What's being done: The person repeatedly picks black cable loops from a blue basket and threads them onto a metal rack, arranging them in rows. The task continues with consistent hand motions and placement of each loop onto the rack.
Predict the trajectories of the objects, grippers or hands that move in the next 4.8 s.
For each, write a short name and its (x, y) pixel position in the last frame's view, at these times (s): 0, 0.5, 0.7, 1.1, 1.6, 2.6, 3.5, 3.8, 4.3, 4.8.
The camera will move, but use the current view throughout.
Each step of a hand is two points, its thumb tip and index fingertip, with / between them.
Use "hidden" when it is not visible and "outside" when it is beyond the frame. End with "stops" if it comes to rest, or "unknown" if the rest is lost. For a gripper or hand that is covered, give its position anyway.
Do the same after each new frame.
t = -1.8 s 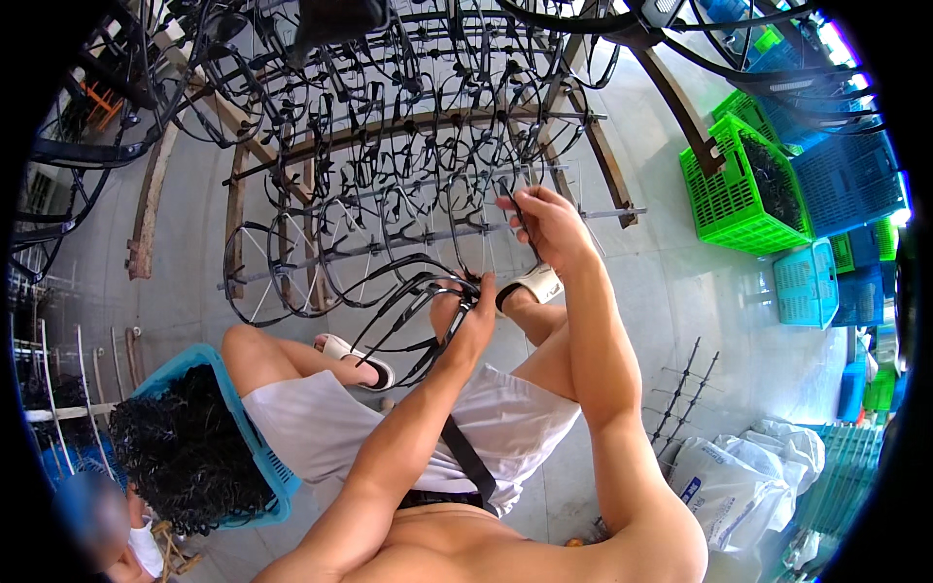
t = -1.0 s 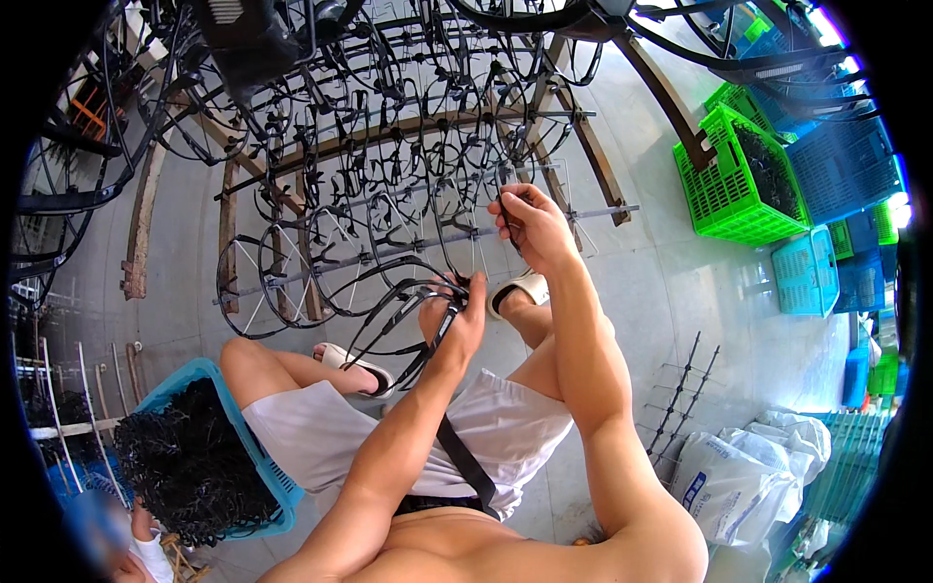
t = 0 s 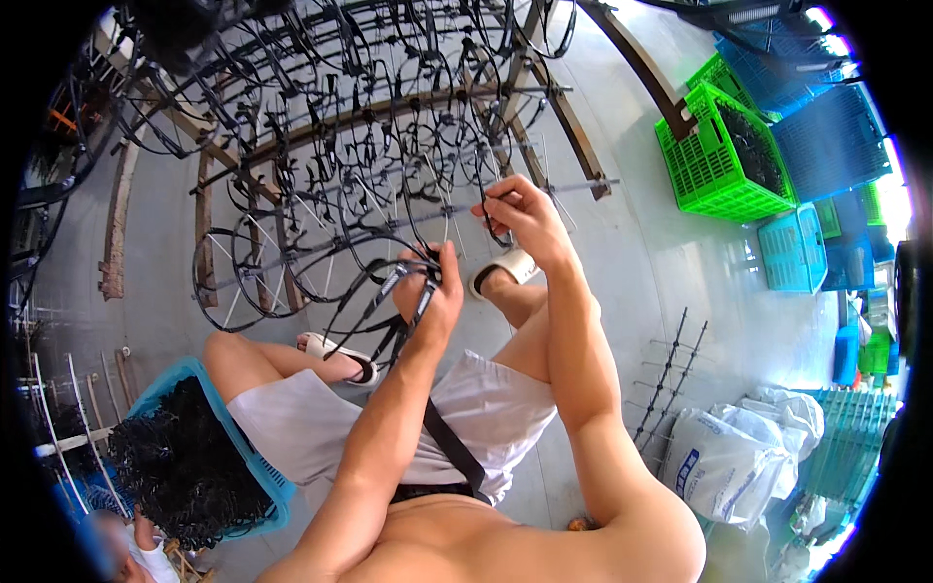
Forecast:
bunch of black plastic eyeglass frames: (391, 291) (387, 298) (391, 297) (408, 364) (412, 374) (398, 383) (441, 307) (450, 288) stops
black plastic eyeglass frame: hidden hidden hidden hidden hidden (497, 357) (539, 196) (537, 197) (547, 206) (554, 213)
left hand: (447, 243)/(440, 255) (450, 246)/(443, 258) (454, 256)/(443, 261) (422, 352)/(442, 305) (424, 370)/(445, 322) (421, 381)/(435, 369) (513, 269)/(491, 244) (517, 250)/(504, 255) stops
right hand: (489, 202)/(491, 198) (497, 201)/(494, 199) (496, 185)/(499, 172) (449, 351)/(439, 305) (448, 399)/(440, 365) (502, 367)/(480, 342) (535, 154)/(528, 160) (535, 158)/(529, 162) (545, 176)/(537, 175) (554, 187)/(548, 193)

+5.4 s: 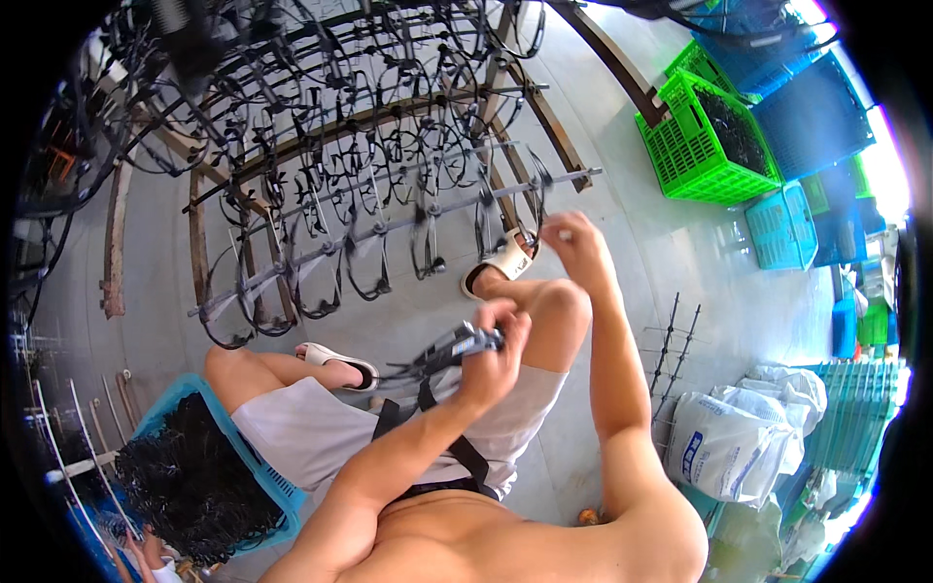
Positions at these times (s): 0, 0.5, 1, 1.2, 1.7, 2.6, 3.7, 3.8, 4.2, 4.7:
bunch of black plastic eyeglass frames: (452, 350) (411, 402) (418, 349) (460, 332) (419, 352) (443, 314) (440, 308) (433, 302) (431, 303) (424, 316)
black plastic eyeglass frame: hidden hidden hidden hidden hidden (522, 168) (537, 170) (536, 171) (541, 174) (544, 173)
left hand: (517, 315)/(505, 302) (479, 411)/(493, 354) (461, 443)/(445, 391) (414, 484)/(419, 453) (424, 310)/(468, 299) (462, 257)/(456, 243) (463, 251)/(456, 241) (460, 245)/(451, 235) (461, 246)/(452, 236) (469, 251)/(460, 240)
right hand: (547, 230)/(549, 225) (494, 329)/(452, 339) (476, 321)/(447, 316) (497, 306)/(472, 294) (462, 333)/(468, 333) (543, 144)/(532, 148) (570, 170)/(554, 170) (574, 190)/(559, 184) (571, 211)/(569, 196) (577, 198)/(583, 189)

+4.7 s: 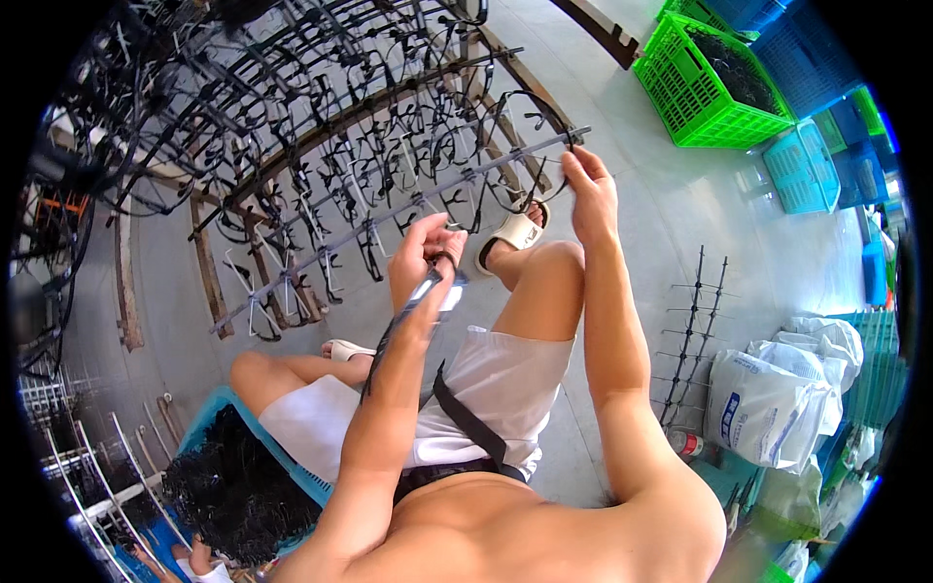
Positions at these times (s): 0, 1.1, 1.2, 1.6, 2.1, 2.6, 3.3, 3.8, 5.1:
bunch of black plastic eyeglass frames: (420, 303) (410, 304) (413, 301) (413, 300) (415, 297) (417, 291) (417, 281) (425, 302) (460, 186)
black plastic eyeglass frame: hidden (526, 174) (508, 174) (493, 170) (491, 166) (493, 169) (500, 163) (491, 158) (491, 158)
left hand: (455, 232)/(447, 222) (457, 234)/(448, 224) (458, 233)/(452, 227) (457, 233)/(452, 229) (458, 231)/(453, 228) (453, 223)/(448, 218) (456, 218)/(450, 212) (388, 265)/(434, 251) (402, 244)/(398, 237)
right hand: (567, 160)/(573, 150) (545, 143)/(536, 145) (520, 141)/(513, 146) (496, 139)/(488, 147) (495, 131)/(485, 142) (509, 152)/(494, 155) (521, 178)/(517, 165) (471, 297)/(450, 304) (464, 201)/(455, 188)

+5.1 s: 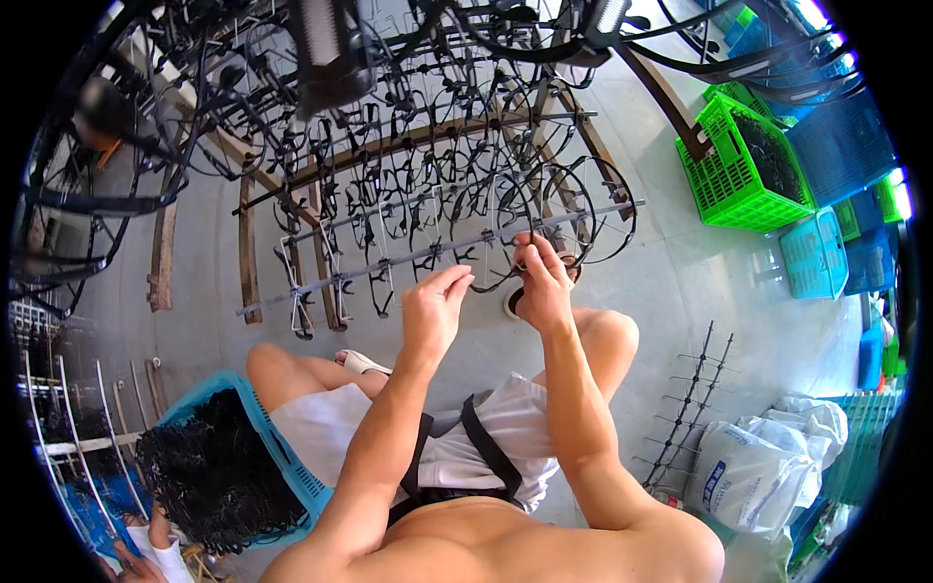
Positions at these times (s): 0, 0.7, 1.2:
bunch of black plastic eyeglass frames: (525, 233) (550, 240) hidden
left hand: (463, 276)/(460, 269) (484, 283)/(479, 273) (258, 414)/(242, 416)
right hand: (527, 248)/(519, 233) (561, 226)/(565, 212) (419, 358)/(415, 348)

